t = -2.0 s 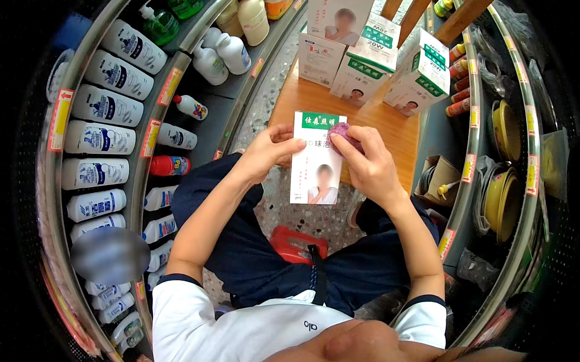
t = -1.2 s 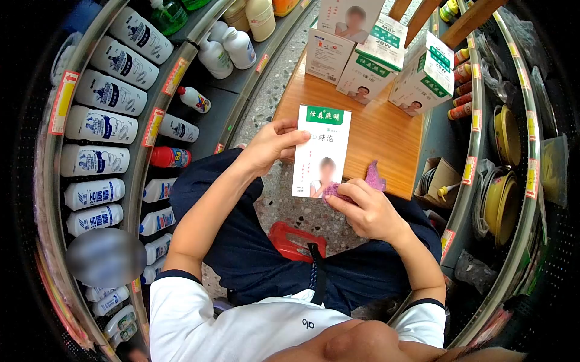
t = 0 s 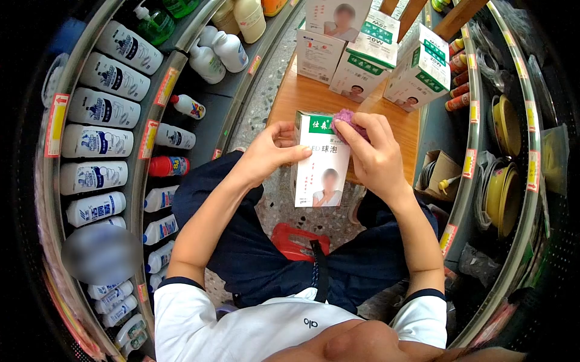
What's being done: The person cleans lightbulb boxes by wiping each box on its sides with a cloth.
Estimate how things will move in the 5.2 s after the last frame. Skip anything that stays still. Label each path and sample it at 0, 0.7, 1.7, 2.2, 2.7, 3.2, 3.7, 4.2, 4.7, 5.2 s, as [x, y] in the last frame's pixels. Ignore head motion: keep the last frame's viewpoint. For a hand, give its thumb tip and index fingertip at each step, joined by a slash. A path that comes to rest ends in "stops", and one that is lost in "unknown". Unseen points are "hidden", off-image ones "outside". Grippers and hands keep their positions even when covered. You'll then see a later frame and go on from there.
white and green lightbulb box: [323, 160] [319, 156] [323, 160] [325, 162] [325, 160] [325, 159] [330, 164] [334, 166] [331, 167] [329, 173]
purple cleaning cloth: [349, 124] [351, 183] [338, 143] [340, 126] [335, 175] [340, 189] [337, 147] [337, 124] [328, 138] [339, 155]
left hand: [309, 148]/[299, 128] [305, 138]/[302, 131] [310, 150]/[295, 129] [314, 151]/[299, 130] [309, 143]/[303, 133] [310, 142]/[303, 133] [318, 152]/[306, 134] [321, 156]/[311, 133] [320, 154]/[309, 135] [314, 134]/[319, 140]
right hand: [351, 144]/[341, 122] [343, 210]/[327, 192] [344, 165]/[330, 147] [344, 147]/[332, 126] [335, 202]/[320, 185] [333, 221]/[318, 208] [342, 169]/[329, 150] [340, 149]/[331, 124] [334, 166]/[322, 143] [327, 183]/[315, 164]

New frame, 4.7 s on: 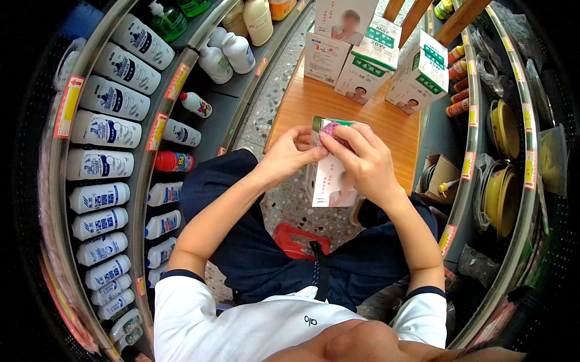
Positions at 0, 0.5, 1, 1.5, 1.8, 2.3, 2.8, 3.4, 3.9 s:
white and green lightbulb box: [335, 163] [333, 168] [331, 154] [331, 148] [334, 140] [330, 138] [329, 135] [333, 135] [338, 135]
purple cleaning cloth: [333, 132] [343, 149] [334, 171] [334, 174] [334, 147] [340, 173] [352, 172] [364, 162] [373, 152]
left hand: [325, 148]/[314, 132] [320, 130]/[324, 137] [315, 114]/[320, 129] [320, 109]/[321, 116] [319, 104]/[315, 110] [313, 101]/[310, 111] [312, 100]/[311, 111] [318, 100]/[307, 109] [314, 120]/[317, 106]
right hand: [339, 159]/[328, 136] [332, 176]/[320, 156] [327, 200]/[313, 184] [327, 202]/[312, 186] [333, 174]/[316, 153] [329, 201]/[315, 185] [356, 194]/[342, 180] [366, 165]/[361, 144] [373, 143]/[370, 125]

